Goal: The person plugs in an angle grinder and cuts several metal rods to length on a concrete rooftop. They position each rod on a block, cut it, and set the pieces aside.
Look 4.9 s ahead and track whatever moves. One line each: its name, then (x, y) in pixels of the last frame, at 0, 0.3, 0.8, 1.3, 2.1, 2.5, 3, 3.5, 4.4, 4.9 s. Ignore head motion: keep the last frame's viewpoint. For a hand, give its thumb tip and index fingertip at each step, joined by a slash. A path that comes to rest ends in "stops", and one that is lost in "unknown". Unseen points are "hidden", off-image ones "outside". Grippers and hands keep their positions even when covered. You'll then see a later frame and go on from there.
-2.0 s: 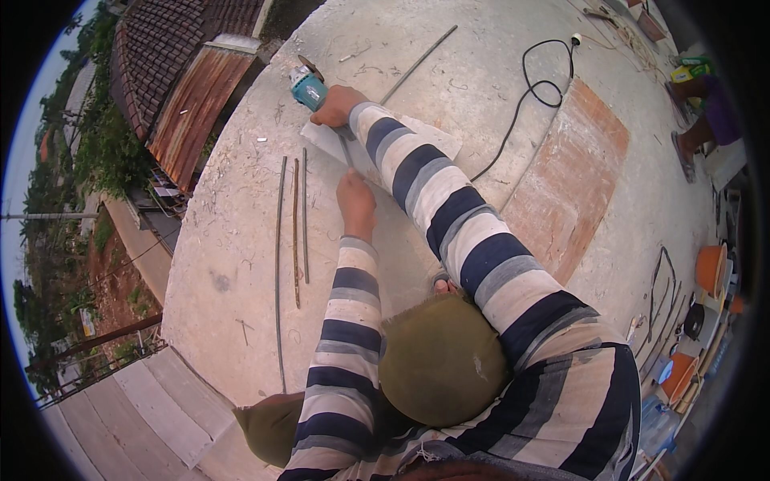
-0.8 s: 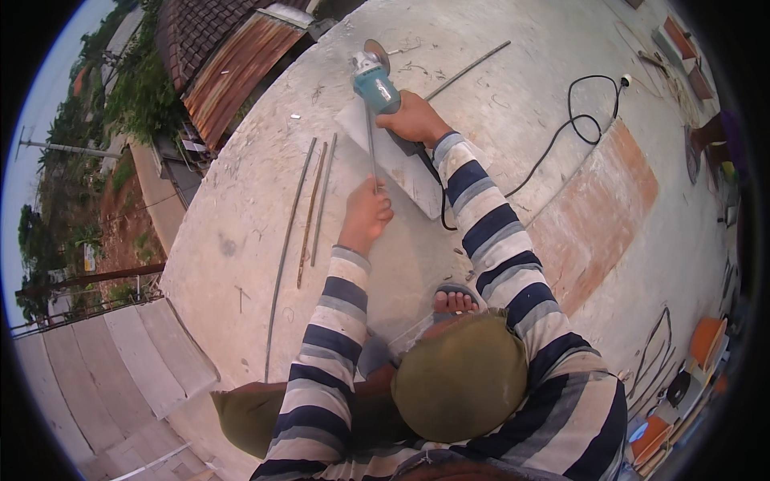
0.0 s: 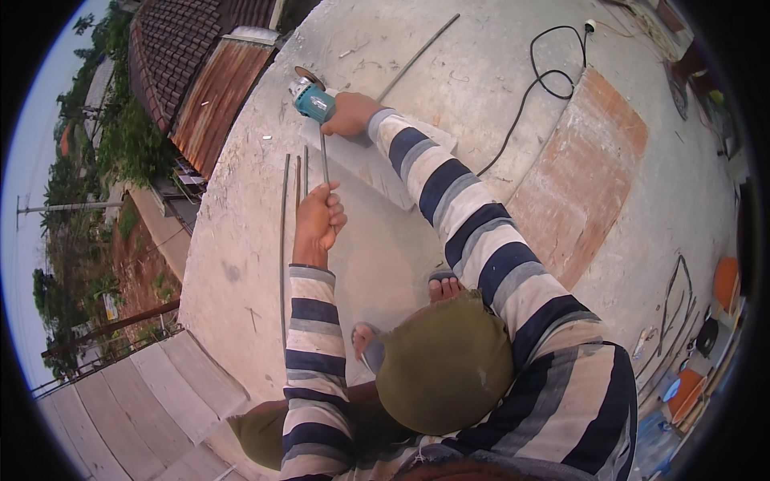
teal corded angle grinder: (314, 101) (316, 98) (364, 66) (365, 76) (385, 66) (433, 63) (561, 83) (555, 101) (399, 102) (339, 88)
short grey metal rod: (325, 162) (325, 166) (310, 203) (306, 213) (337, 187) stops
short grey metal rod: (417, 57) (417, 57) (417, 57) (417, 57) (417, 57) (417, 57) (417, 41) (410, 49) (323, 176) (335, 169)
left hand: (326, 185)/(336, 183) (330, 195)/(339, 192) (325, 247)/(328, 251) (315, 273)/(310, 271) (304, 254)/(297, 249) (314, 198)/(312, 198) (404, 79)/(396, 74) (408, 63)/(412, 71) (342, 189)/(352, 200) (347, 190)/(357, 201)
right hand: (327, 132)/(343, 116) (327, 128)/(344, 112) (360, 95)/(371, 87) (361, 105)/(371, 95) (381, 103)/(389, 96) (426, 100)/(433, 88) (541, 132)/(552, 113) (537, 146)/(545, 124) (392, 145)/(403, 124) (343, 124)/(361, 102)

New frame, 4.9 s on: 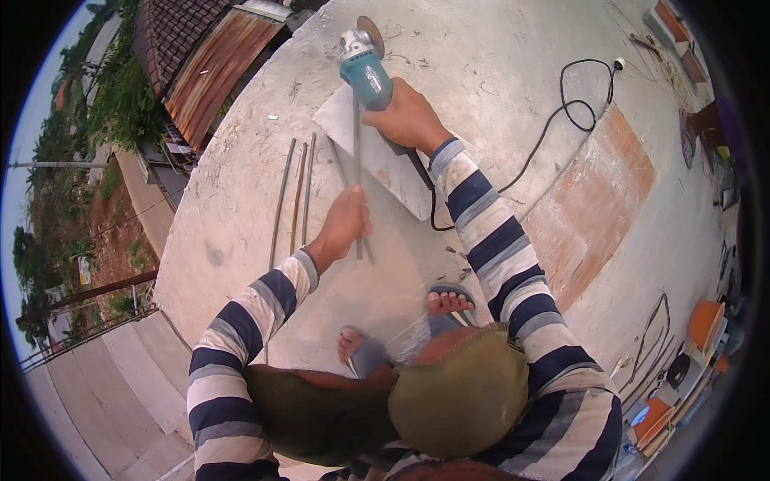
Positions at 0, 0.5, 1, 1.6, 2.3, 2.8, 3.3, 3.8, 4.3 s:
teal corded angle grinder: (368, 78) (336, 79) (336, 78) (341, 76) (349, 75) (338, 78) (330, 78) stops
short grey metal rod: (357, 168) (362, 170) (365, 169) (370, 168) (372, 157) (370, 164) stops
left hand: (356, 188)/(365, 202) (363, 182)/(370, 195) (369, 179)/(377, 192) (374, 175)/(383, 187) (380, 167)/(396, 179) (375, 173)/(383, 188) stops
right hand: (367, 119)/(387, 97) (339, 113)/(361, 95) (341, 113)/(364, 90) (343, 111)/(366, 92) (352, 104)/(368, 94) (341, 110)/(364, 94) (337, 112)/(355, 98) stops

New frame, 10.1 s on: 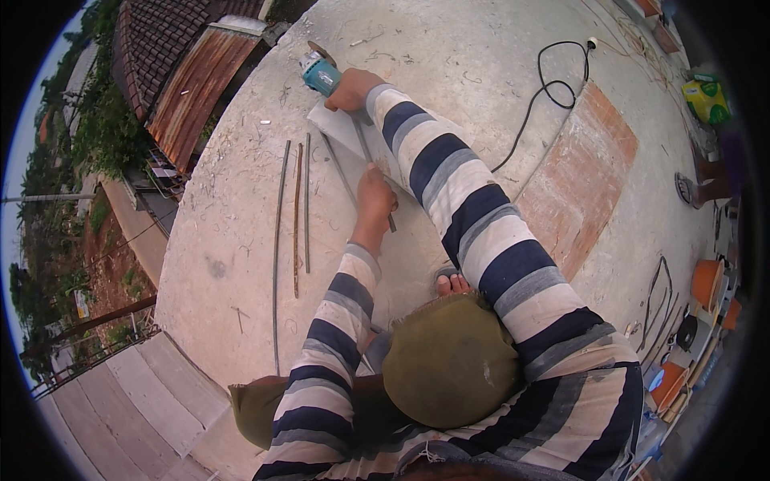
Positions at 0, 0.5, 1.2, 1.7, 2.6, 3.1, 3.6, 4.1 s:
teal corded angle grinder: (322, 76) (322, 77) (323, 75) (324, 77) (403, 86) (458, 72) (680, 174) (621, 285)
short grey metal rod: (367, 157) (367, 157) (368, 156) (368, 155) (363, 140) stops
right hand: (333, 108)/(349, 96) (332, 108)/(347, 95) (332, 108)/(347, 96) (332, 107)/(350, 96) (400, 125)/(419, 105) (447, 111)/(466, 91) (659, 190)/(678, 183) (602, 293)/(620, 299)

